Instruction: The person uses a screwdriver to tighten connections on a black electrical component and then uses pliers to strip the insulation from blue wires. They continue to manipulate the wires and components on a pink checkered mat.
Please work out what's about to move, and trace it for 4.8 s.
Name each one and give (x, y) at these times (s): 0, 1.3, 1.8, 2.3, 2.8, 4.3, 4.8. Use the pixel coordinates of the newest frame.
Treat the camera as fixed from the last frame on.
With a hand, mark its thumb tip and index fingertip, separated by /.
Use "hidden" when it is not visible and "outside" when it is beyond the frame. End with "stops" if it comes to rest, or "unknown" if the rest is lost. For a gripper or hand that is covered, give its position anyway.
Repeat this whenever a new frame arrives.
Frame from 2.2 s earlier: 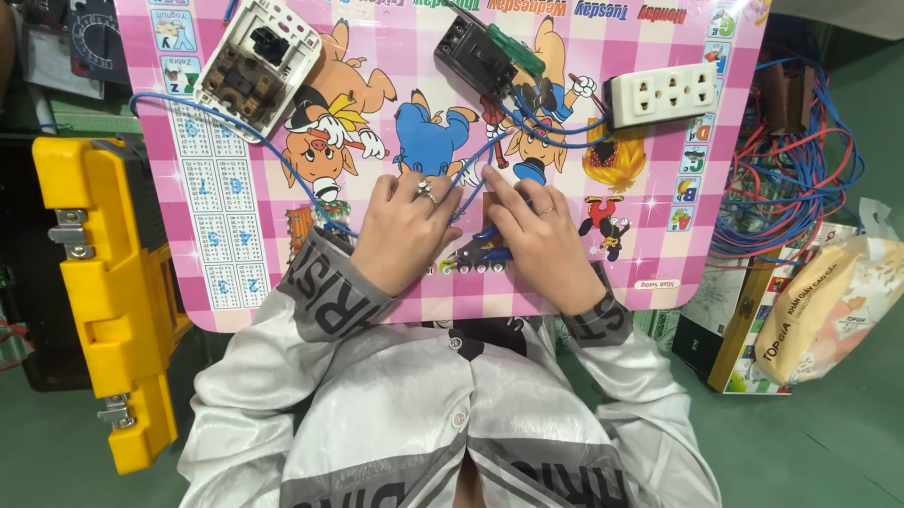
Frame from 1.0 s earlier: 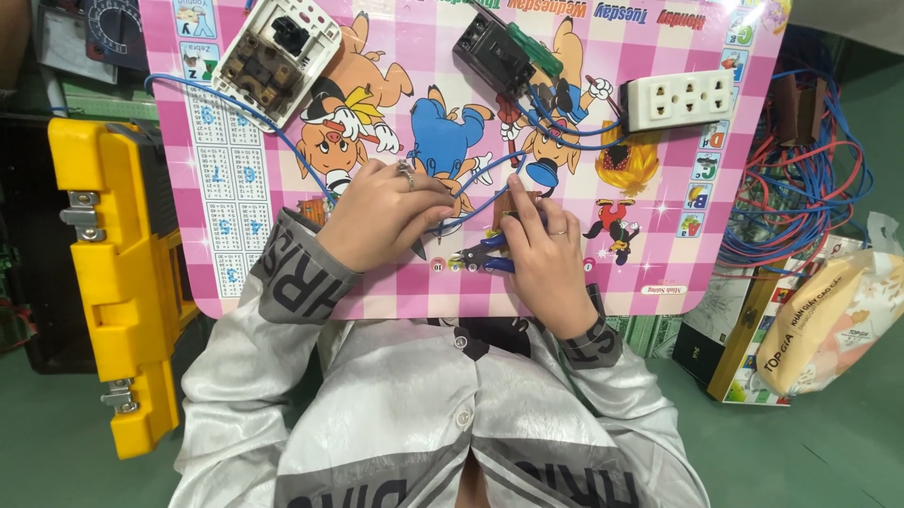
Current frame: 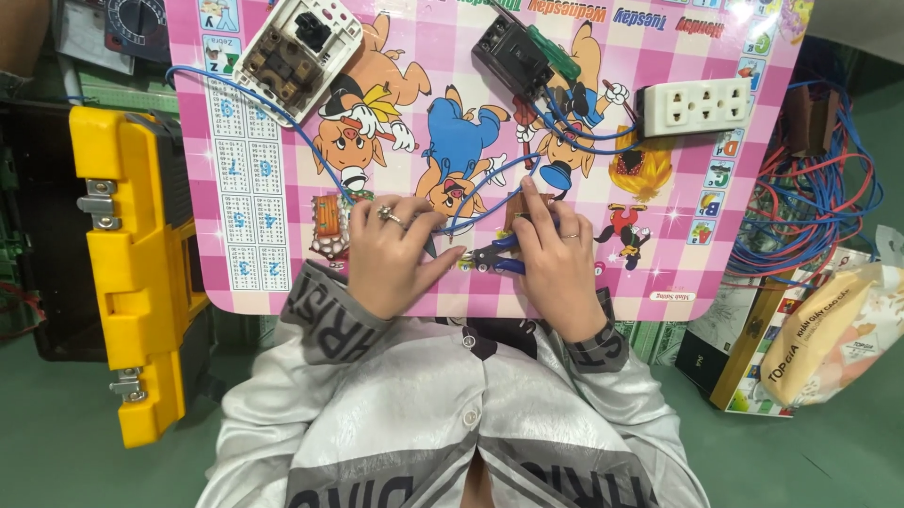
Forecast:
left hand: (462, 245)/(444, 221) (428, 267)/(432, 234) (428, 268)/(432, 233) (424, 268)/(428, 235) stops

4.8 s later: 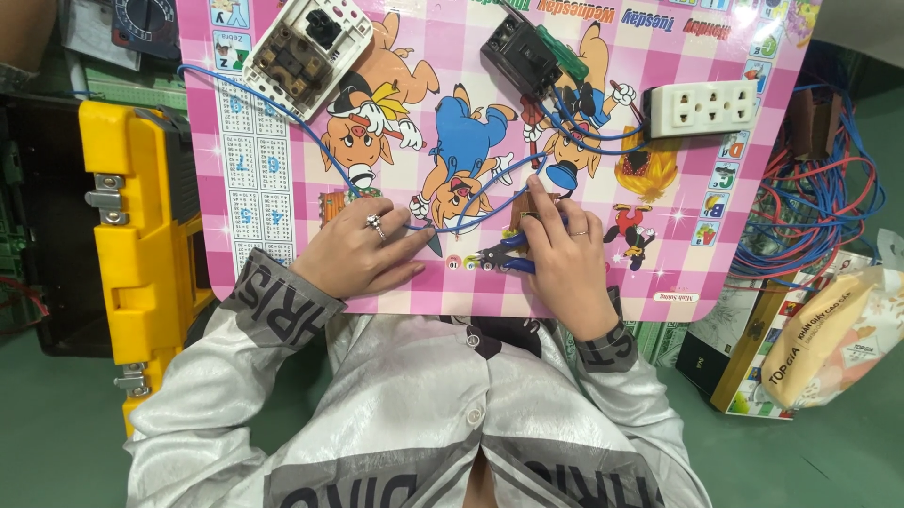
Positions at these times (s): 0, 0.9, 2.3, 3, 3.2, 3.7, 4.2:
blue-handled pliers: (506, 255) (473, 224) hidden (494, 298) (477, 283) (464, 276) (459, 274)
left hand: (425, 264)/(428, 235) (426, 266)/(427, 236) (420, 249)/(426, 230) (429, 229)/(423, 232) stops
right hand: (528, 236)/(523, 226) (494, 197)/(484, 188) unknown

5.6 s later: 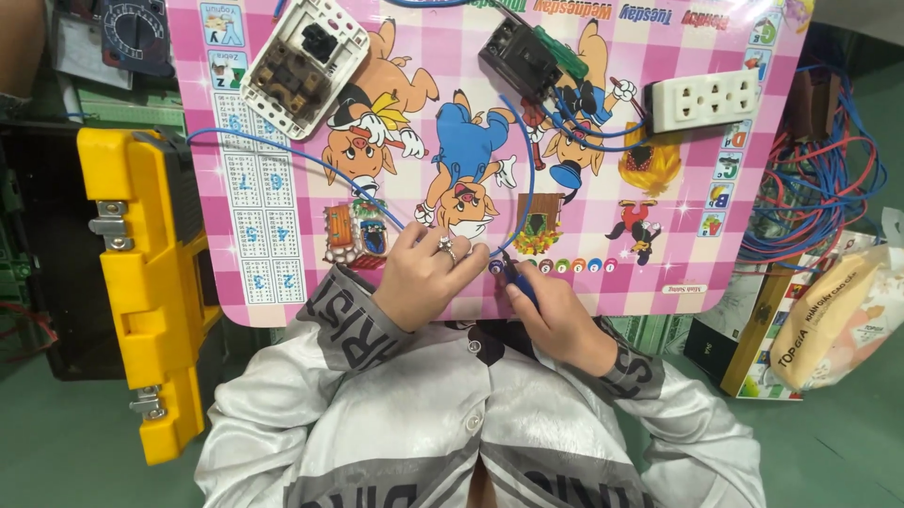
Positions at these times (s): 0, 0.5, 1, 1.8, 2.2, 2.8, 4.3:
blue-handled pliers: (517, 279) (534, 274) (553, 258) (548, 242) (546, 239) (546, 240) (593, 253)
long blue wire: (376, 202) (385, 205) (392, 204) (390, 202) (391, 203) (392, 205) (337, 181)
left hand: (485, 255)/(479, 252) (493, 250)/(492, 246) (508, 241)/(507, 239) (497, 226)/(501, 231) (501, 226)/(498, 229) (502, 226)/(497, 229) (453, 237)/(461, 225)
right hand: (513, 289)/(506, 283) (516, 286)/(520, 273) (546, 271)/(551, 260) (545, 260)/(554, 267) (544, 258)/(551, 268) (546, 258)/(550, 267) (568, 275)/(557, 246)

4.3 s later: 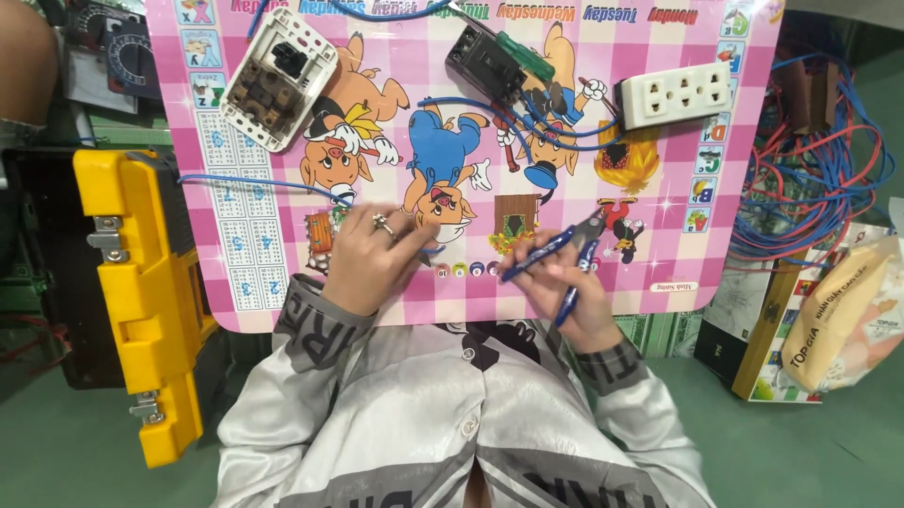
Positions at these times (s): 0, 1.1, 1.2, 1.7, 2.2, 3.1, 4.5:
blue-handled pliers: (568, 251) (602, 251) (628, 239) (650, 229) (524, 308) (520, 292) (543, 280)
long blue wire: (314, 190) (409, 193) (415, 201) (464, 233) (473, 234) (496, 247) (536, 247)
left hand: (429, 240)/(437, 228) (492, 267)/(491, 238) (470, 252)/(469, 229) (454, 222)/(447, 223) (468, 220)/(464, 221) (489, 241)/(490, 235) (506, 245)/(509, 241)
right hand: (543, 274)/(533, 246) (551, 236)/(560, 246) (578, 227)/(587, 237) (610, 213)/(614, 215) (526, 342)/(494, 303) (509, 310)/(492, 284) (521, 302)/(518, 282)

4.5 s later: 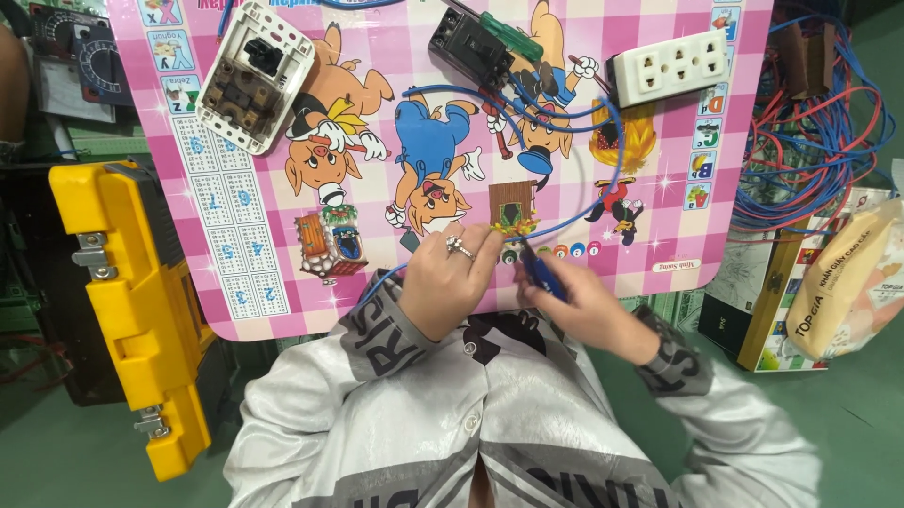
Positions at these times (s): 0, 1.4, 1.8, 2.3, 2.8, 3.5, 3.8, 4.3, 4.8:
blue-handled pliers: (541, 270) (547, 241) (545, 242) (545, 243) (548, 242) (552, 231) (553, 231) (561, 228) (551, 221)
long blue wire: (531, 237) (508, 205) (518, 206) (518, 207) (520, 208) (516, 205) (516, 206) (524, 210) (515, 204)
left hand: (500, 237)/(502, 234) (498, 211)/(493, 210) (506, 215)/(501, 214) (507, 216)/(501, 215) (510, 217)/(506, 216) (509, 215)/(506, 219) (509, 216)/(507, 219) (517, 220)/(513, 225) (510, 213)/(508, 219)
right hand: (519, 293)/(516, 273) (540, 262)/(539, 265) (538, 270)/(540, 269) (539, 269)/(541, 270) (540, 260)/(546, 268) (543, 251)/(553, 265) (546, 249)/(558, 260) (555, 243)/(565, 251) (546, 242)/(560, 253)

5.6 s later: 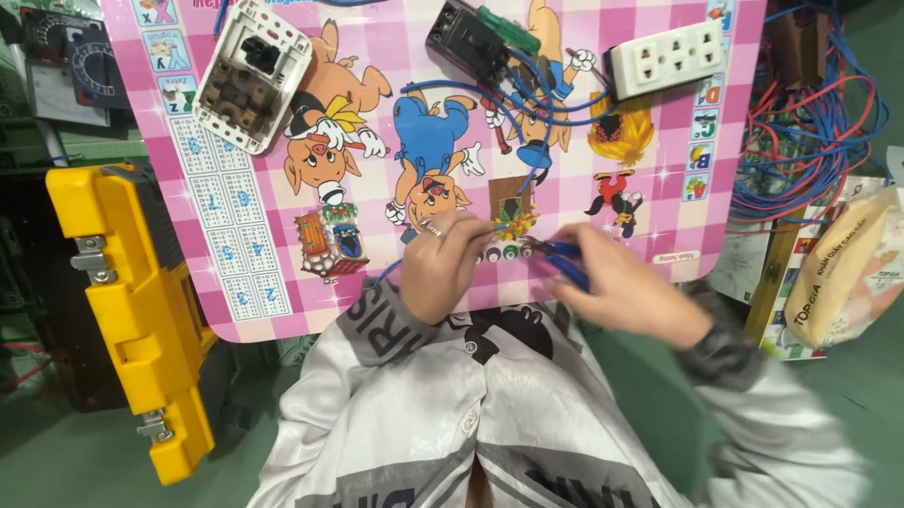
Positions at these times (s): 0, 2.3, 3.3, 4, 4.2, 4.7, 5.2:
blue-handled pliers: (561, 258) (512, 233) stops
short blue wire piece: (470, 87) (470, 87) hidden (451, 153) stops
white power socket strip: (665, 59) (665, 59) (665, 59) (682, 41) (714, 32) (748, 16) (733, 15)
black circuit breaker: (468, 41) (468, 41) (476, 54) (459, 26) (483, 28) (511, 37) (511, 37)
green-handled screwdriver: (507, 31) (507, 31) (507, 31) (507, 31) (507, 31) (512, 2) (399, 59)
left hand: (489, 232)/(489, 228) (497, 180)/(514, 188) (465, 62)/(484, 1) (426, 142)/(433, 134) (432, 126)/(429, 116) outside (358, 73)/(359, 46)
right hand: (551, 289)/(555, 239) (699, 194)/(698, 186) (596, 140)/(599, 128) (667, 72)/(702, 8) (699, 62)/(739, 0) (724, 47)/outside (756, 191)/(758, 180)

